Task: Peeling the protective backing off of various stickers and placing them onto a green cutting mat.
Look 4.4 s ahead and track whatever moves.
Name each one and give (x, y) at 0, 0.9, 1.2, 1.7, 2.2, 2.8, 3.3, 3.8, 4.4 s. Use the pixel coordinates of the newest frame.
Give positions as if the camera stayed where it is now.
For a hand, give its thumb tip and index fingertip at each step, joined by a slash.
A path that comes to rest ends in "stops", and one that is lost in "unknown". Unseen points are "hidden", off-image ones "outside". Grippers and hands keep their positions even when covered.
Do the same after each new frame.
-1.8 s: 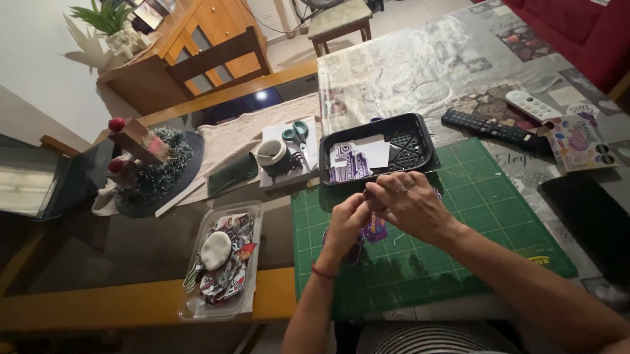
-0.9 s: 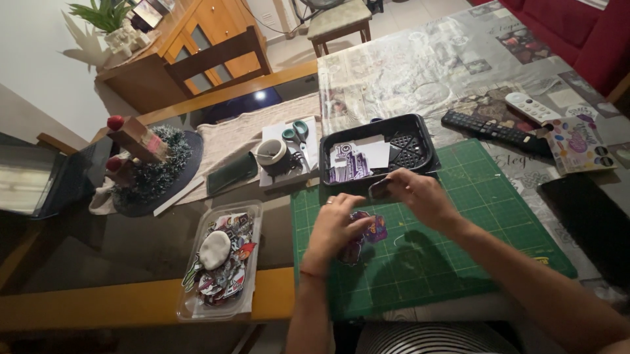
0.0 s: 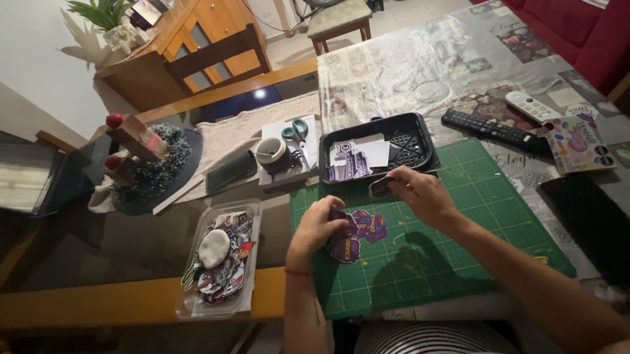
purple sticker: (338, 216) (337, 185) (361, 190) hidden hidden hidden hidden hidden hidden
purple sticker: hidden hidden hidden hidden hidden hidden (339, 225) (338, 194) (344, 187)
left hand: (350, 225)/(344, 208) (332, 191)/(333, 174) (358, 199)/(360, 182) (380, 204)/(378, 177) (373, 229)/(366, 194) (357, 230)/(349, 214) (351, 235)/(345, 219) (333, 194)/(336, 195) (334, 193)/(332, 177)
right hand: (392, 188)/(388, 181) (384, 193)/(377, 190) (385, 190)/(380, 185) (380, 194)/(374, 188) (385, 184)/(382, 182) stops

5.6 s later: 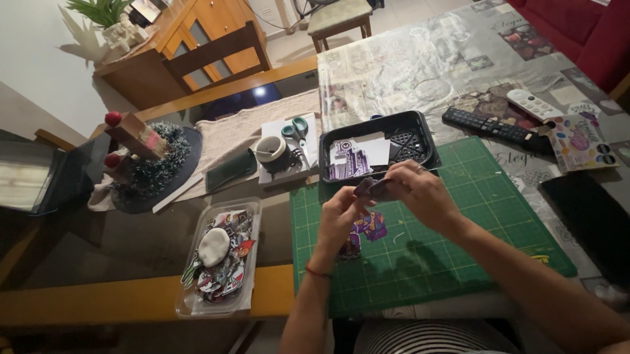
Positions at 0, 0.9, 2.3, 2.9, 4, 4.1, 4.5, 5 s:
stack of purple stickers: (378, 189) (375, 189) (371, 199) (373, 194) (376, 202) stops
left hand: (366, 199)/(369, 196) (376, 202)/(380, 201) (370, 204)/(374, 204) (374, 201)/(372, 199) (372, 209)/(374, 202) stops
right hand: (388, 187)/(386, 181) (380, 191)/(380, 183) (378, 219)/(378, 187) (382, 196)/(379, 188) (393, 203)/(376, 194) (391, 202)/(378, 193) (388, 204)/(389, 201) (388, 205)/(389, 202)

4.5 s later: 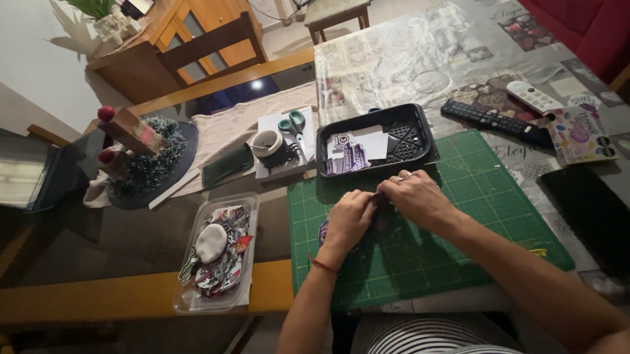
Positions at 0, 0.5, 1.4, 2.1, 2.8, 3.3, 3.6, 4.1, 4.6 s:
stack of purple stickers: (377, 197) (377, 195) (377, 188) (373, 185) (375, 188) (383, 180) (421, 175) (426, 189) (421, 191)
left hand: (374, 204)/(375, 197) (372, 203)/(375, 197) (369, 199)/(371, 194) (366, 194)/(368, 193) (370, 197)/(370, 194) (371, 192)/(371, 188) (361, 191)/(363, 183) stops
right hand: (387, 197)/(388, 194) (387, 198)/(388, 194) (385, 193)/(388, 186) (382, 192)/(386, 189) (381, 189)/(381, 185) (393, 181)/(389, 177) (426, 170)/(421, 168) (426, 185)/(428, 177) (425, 205)/(418, 180)

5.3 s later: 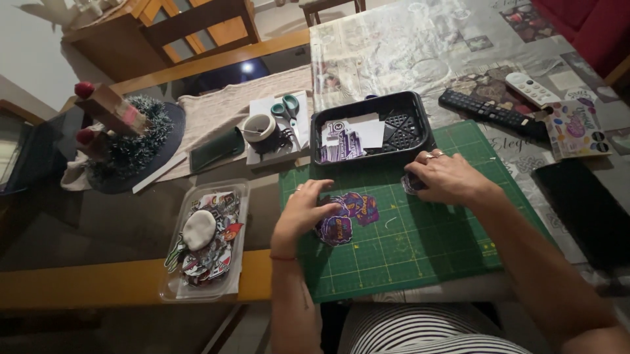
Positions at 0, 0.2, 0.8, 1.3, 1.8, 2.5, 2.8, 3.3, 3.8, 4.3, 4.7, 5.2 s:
pile of loose purple stickers: (345, 215) (345, 215) (340, 214) (345, 209) (345, 208) (350, 207) (364, 211) stops
colorful candy box: (576, 129) (576, 129) (576, 129) (576, 129) (576, 129) (576, 129) (576, 129) (576, 129) (576, 129) (576, 129) (569, 130) (529, 119)
left hand: (340, 208)/(334, 183) (333, 215)/(323, 187) (332, 228)/(321, 204) (342, 210)/(324, 196) (347, 223)/(344, 192) (348, 215)/(348, 184) (364, 202)/(361, 195) (370, 197)/(363, 193) (356, 191)/(364, 187) (356, 196)/(360, 188) stops
right hand: (418, 196)/(414, 176) (407, 190)/(411, 167) (361, 221)/(362, 197) (356, 217)/(356, 192) (357, 219)/(355, 199) (360, 204)/(351, 194) (366, 197)/(364, 188) (369, 183)/(362, 178) (367, 182)/(359, 173) (430, 144)/(435, 128) (546, 134)/(604, 95) (526, 144)/(546, 92)

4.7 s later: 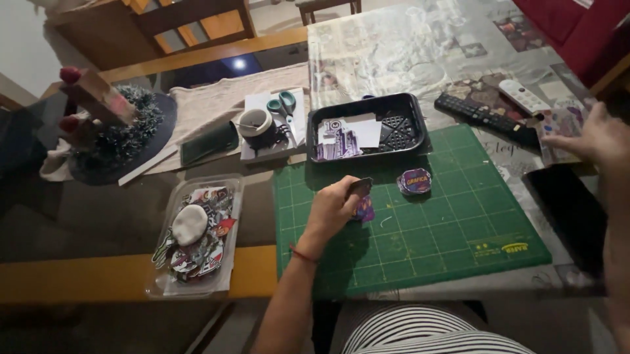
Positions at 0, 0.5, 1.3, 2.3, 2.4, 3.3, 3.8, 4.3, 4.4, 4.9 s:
thin stack of purple stickers: (361, 187) (362, 188) (361, 190) (363, 189) (363, 188) (361, 187) (361, 187) (360, 187) (361, 187) (353, 176)
colorful candy box: (564, 135) (528, 122) (522, 124) (514, 122) (514, 122) (530, 131) stops
left hand: (360, 194)/(361, 187) (360, 194)/(361, 188) (363, 196)/(363, 191) (364, 194)/(364, 189) (363, 194)/(363, 189) (361, 193)/(363, 187) (361, 192)/(361, 186) (360, 194)/(360, 186) (359, 194)/(362, 186) (352, 181)/(359, 174)
right hand: (541, 138)/(596, 103) (523, 148)/(543, 97) (522, 143)/(524, 101) (514, 149)/(520, 96) (510, 150)/(512, 94) (474, 149)/(481, 140) (471, 138)/(468, 131) unknown

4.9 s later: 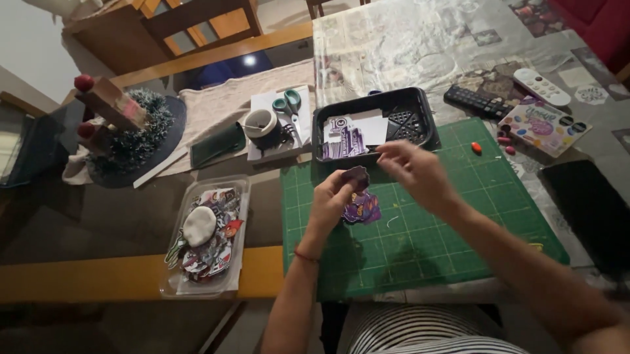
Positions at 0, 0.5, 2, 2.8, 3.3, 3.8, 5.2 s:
thin stack of purple stickers: (356, 178) (376, 162) (361, 170) (369, 174) (377, 170) (377, 168) (371, 163)
purple sticker: hidden hidden hidden hidden hidden (341, 198) (348, 167)
left hand: (355, 182)/(362, 175) (349, 186)/(338, 178) (352, 179)/(350, 178) (359, 184)/(361, 179) (356, 215)/(353, 188) (351, 211)/(348, 188) (341, 179)/(341, 178)
right hand: (380, 162)/(377, 148) (382, 165)/(379, 159) (378, 170)/(370, 164) (379, 175)/(375, 168) (385, 175)/(386, 168) (386, 172)/(387, 166) (382, 170)/(377, 169)

